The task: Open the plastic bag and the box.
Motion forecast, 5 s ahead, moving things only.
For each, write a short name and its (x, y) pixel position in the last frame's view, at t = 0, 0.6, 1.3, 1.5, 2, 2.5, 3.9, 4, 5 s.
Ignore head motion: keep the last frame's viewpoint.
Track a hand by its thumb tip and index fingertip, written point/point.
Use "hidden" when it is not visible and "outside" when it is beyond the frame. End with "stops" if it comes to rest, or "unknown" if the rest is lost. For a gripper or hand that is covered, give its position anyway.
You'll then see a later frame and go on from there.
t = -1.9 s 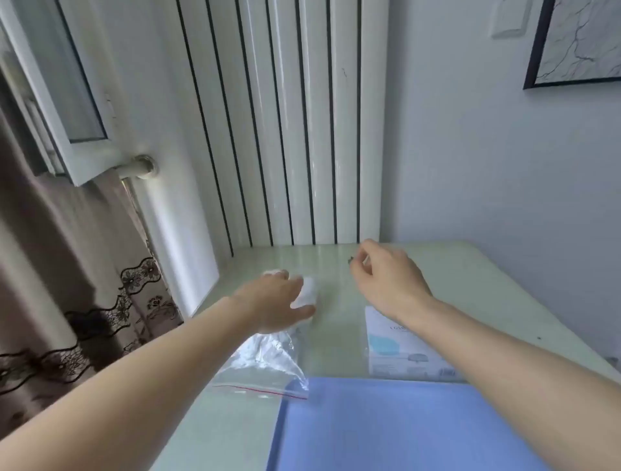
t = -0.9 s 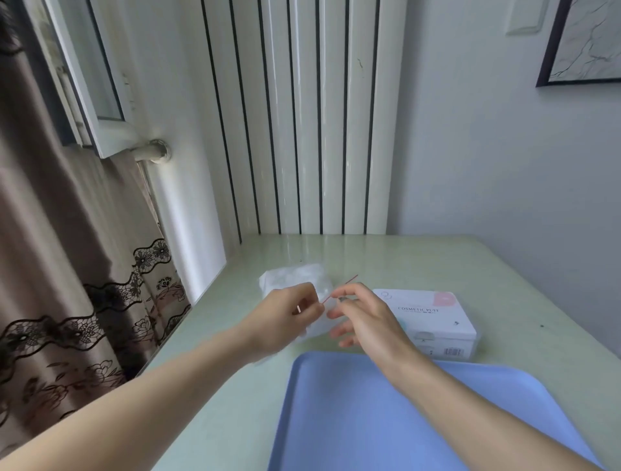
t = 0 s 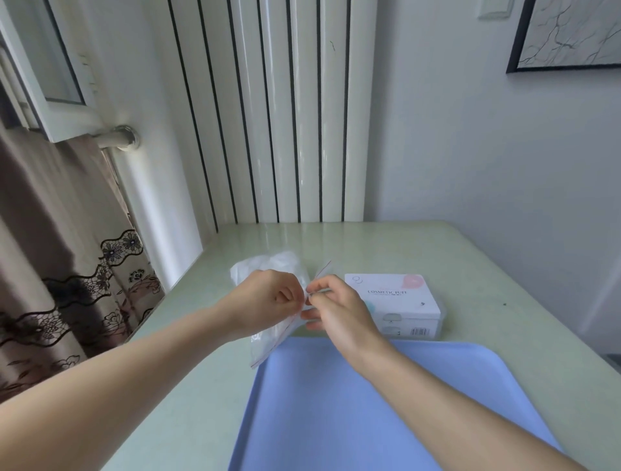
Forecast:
clear zip plastic bag: (274, 296) (272, 297) (268, 294) (267, 291) (268, 294) (267, 297) (279, 309) (282, 313) (287, 310)
left hand: (295, 302)/(302, 307) (292, 299)/(293, 307) (286, 302)/(288, 307) (285, 299)/(288, 304) (287, 304)/(290, 312) (287, 306)/(291, 314) (264, 262)/(260, 262) (278, 267)/(266, 271) (393, 312)/(385, 275)
right hand: (316, 298)/(304, 294) (313, 301)/(295, 296) (302, 289)/(300, 301) (306, 284)/(313, 305) (309, 296)/(321, 314) (303, 286)/(305, 316) (316, 323)/(331, 314) (324, 327)/(335, 312) (438, 297)/(431, 316)

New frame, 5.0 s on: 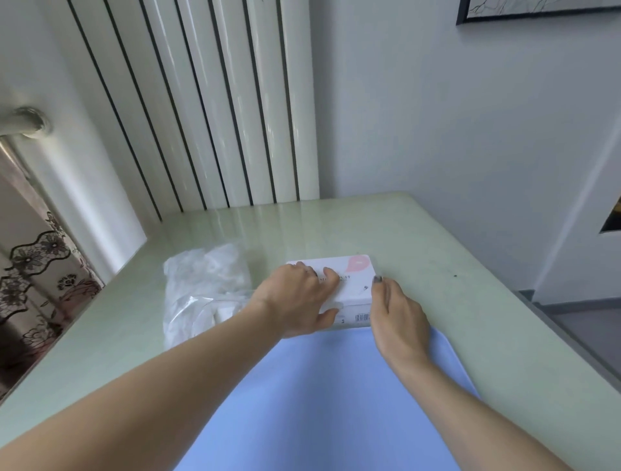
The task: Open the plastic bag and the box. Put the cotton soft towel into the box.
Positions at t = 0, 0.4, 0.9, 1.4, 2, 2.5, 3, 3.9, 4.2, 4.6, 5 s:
clear zip plastic bag: (206, 296) (206, 296) (206, 296) (206, 296) (206, 296) (172, 304) (182, 305) (203, 306) (203, 314) (213, 312) (213, 312)
plastic box with hinged lid: (340, 291) (338, 295) (328, 287) (318, 306) stops
bunch of white cotton towels: hidden hidden hidden hidden hidden (206, 332) (213, 322) (193, 323) (244, 297) (275, 288) (286, 281)
left hand: (335, 300)/(327, 260) (332, 285)/(316, 263) (283, 218)/(285, 218) (250, 244)/(252, 238) (193, 330)/(187, 300) (180, 295)/(175, 297) (183, 286)/(177, 291) (181, 280)/(174, 284) (200, 286)/(213, 268) (264, 287)/(264, 260) (274, 273)/(278, 262)
right hand: (382, 279)/(377, 299) (378, 278)/(376, 277) (372, 294)/(372, 279) (371, 292)/(371, 277) (221, 375)/(211, 380) (241, 340)/(219, 317) (234, 326)/(228, 306) (233, 340)/(219, 327) (260, 274)/(255, 277) (292, 271)/(275, 278) (287, 264)/(279, 265)

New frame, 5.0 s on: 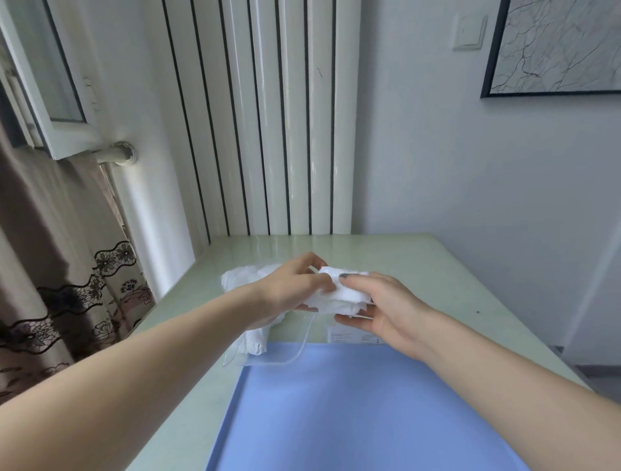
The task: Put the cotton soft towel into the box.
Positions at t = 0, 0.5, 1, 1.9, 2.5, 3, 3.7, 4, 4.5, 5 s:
clear zip plastic bag: (257, 330) (257, 330) (257, 330) (257, 330) (257, 330) (257, 330) (257, 330) (257, 330) (261, 310) (259, 307)
bunch of white cotton towels: (340, 291) (360, 281) (335, 308) (332, 302) (336, 303) (339, 299) (330, 301) stops
left hand: (331, 284)/(332, 277) (330, 264)/(327, 274) (313, 289)/(322, 303) (325, 297)/(324, 301) (327, 311)/(328, 300) (338, 321)/(329, 286) (327, 298)/(320, 280) (268, 269)/(265, 268) (241, 307)/(224, 305) (240, 302)/(244, 320)
right hand: (341, 278)/(332, 280) (356, 270)/(360, 272) (337, 298)/(350, 283) (346, 301)/(341, 294) (349, 291)/(338, 301) (352, 286)/(340, 298) (356, 282)/(348, 299) (315, 288)/(317, 291) (258, 345)/(267, 337) (247, 336)/(258, 329)

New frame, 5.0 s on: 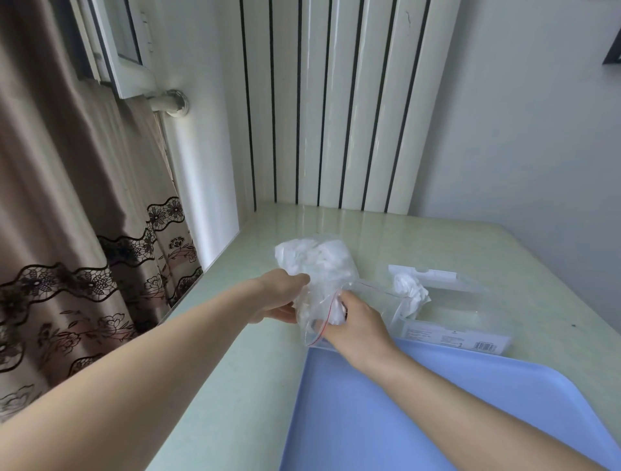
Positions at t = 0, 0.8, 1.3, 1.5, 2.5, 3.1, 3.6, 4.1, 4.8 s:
clear zip plastic bag: (322, 286) (322, 284) (326, 285) (338, 285) (343, 290) stops
bunch of white cotton towels: (330, 309) (327, 301) (344, 319) (385, 336) (464, 306) (459, 291) (462, 279) (471, 274) (468, 280)
left hand: (305, 280)/(305, 299) (304, 284)/(307, 302) (296, 279)/(303, 290) (308, 263)/(300, 258) (455, 276)/(460, 273) (443, 246)/(448, 247) (453, 253)/(459, 252) (469, 262)/(473, 259) (449, 252)/(427, 246)
right hand: (316, 319)/(328, 314) (314, 304)/(331, 294) (343, 323)/(340, 309) (383, 338)/(374, 309) (472, 324)/(452, 284) (465, 309)/(460, 284) (466, 288)/(457, 275) (473, 269)/(465, 265) (471, 273)/(465, 276)

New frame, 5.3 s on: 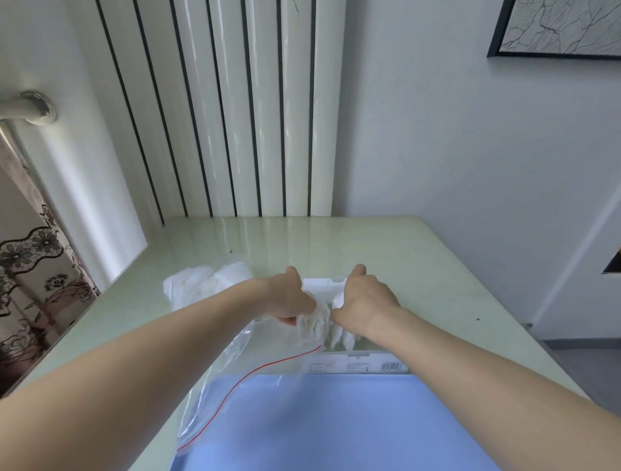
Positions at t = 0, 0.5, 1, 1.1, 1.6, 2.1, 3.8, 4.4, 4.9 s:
clear zip plastic bag: (233, 340) (233, 340) (233, 340) (233, 340) (233, 340) (233, 340) (233, 340) (219, 331) (217, 331)
bunch of white cotton towels: (314, 322) (318, 315) (327, 312) (326, 311) (327, 312) (330, 313) (316, 313) stops
bunch of white cotton towels: (341, 325) (335, 318) (343, 310) (343, 309) (339, 313) (343, 313) stops
left hand: (304, 303)/(295, 294) (323, 336)/(317, 285) (337, 332)/(318, 295) (347, 336)/(321, 298) (341, 324)/(317, 299) (340, 322)/(317, 298) (199, 311)/(178, 301) (196, 312)/(191, 308) (202, 316)/(192, 311)
right hand: (342, 308)/(357, 285) (328, 307)/(345, 295) (346, 286)/(340, 304) (347, 289)/(335, 304) (343, 283)/(332, 299) (361, 270)/(357, 296) (270, 405)/(251, 413) (220, 347)/(228, 337) unknown

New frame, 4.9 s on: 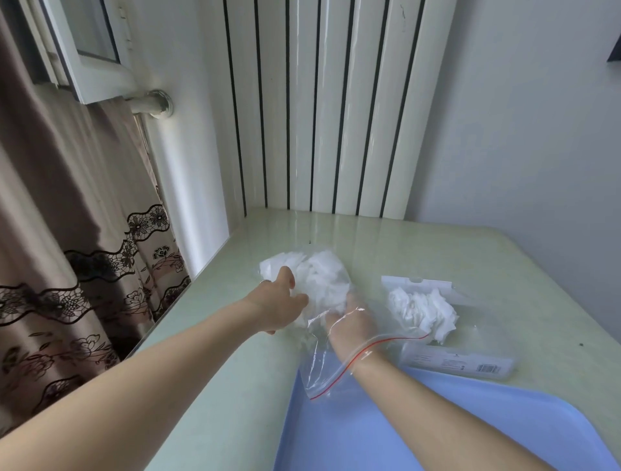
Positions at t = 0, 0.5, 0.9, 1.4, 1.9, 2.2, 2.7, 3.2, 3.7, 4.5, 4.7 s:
clear zip plastic bag: (318, 311) (322, 308) (326, 306) (339, 306) stops
bunch of white cotton towels: hidden (336, 301) (352, 349) (427, 384) (463, 367) (461, 357) (454, 362) (455, 343) (446, 347) (449, 342) (449, 341)
left hand: (301, 295)/(290, 290) (309, 297)/(292, 286) (305, 287)/(291, 284) (411, 320)/(408, 301) (456, 362)/(434, 321) (452, 349)/(441, 306) (449, 354)/(451, 340) (433, 330)/(442, 298) (444, 337)/(459, 321) (444, 336)/(453, 315) (445, 334)/(451, 317)

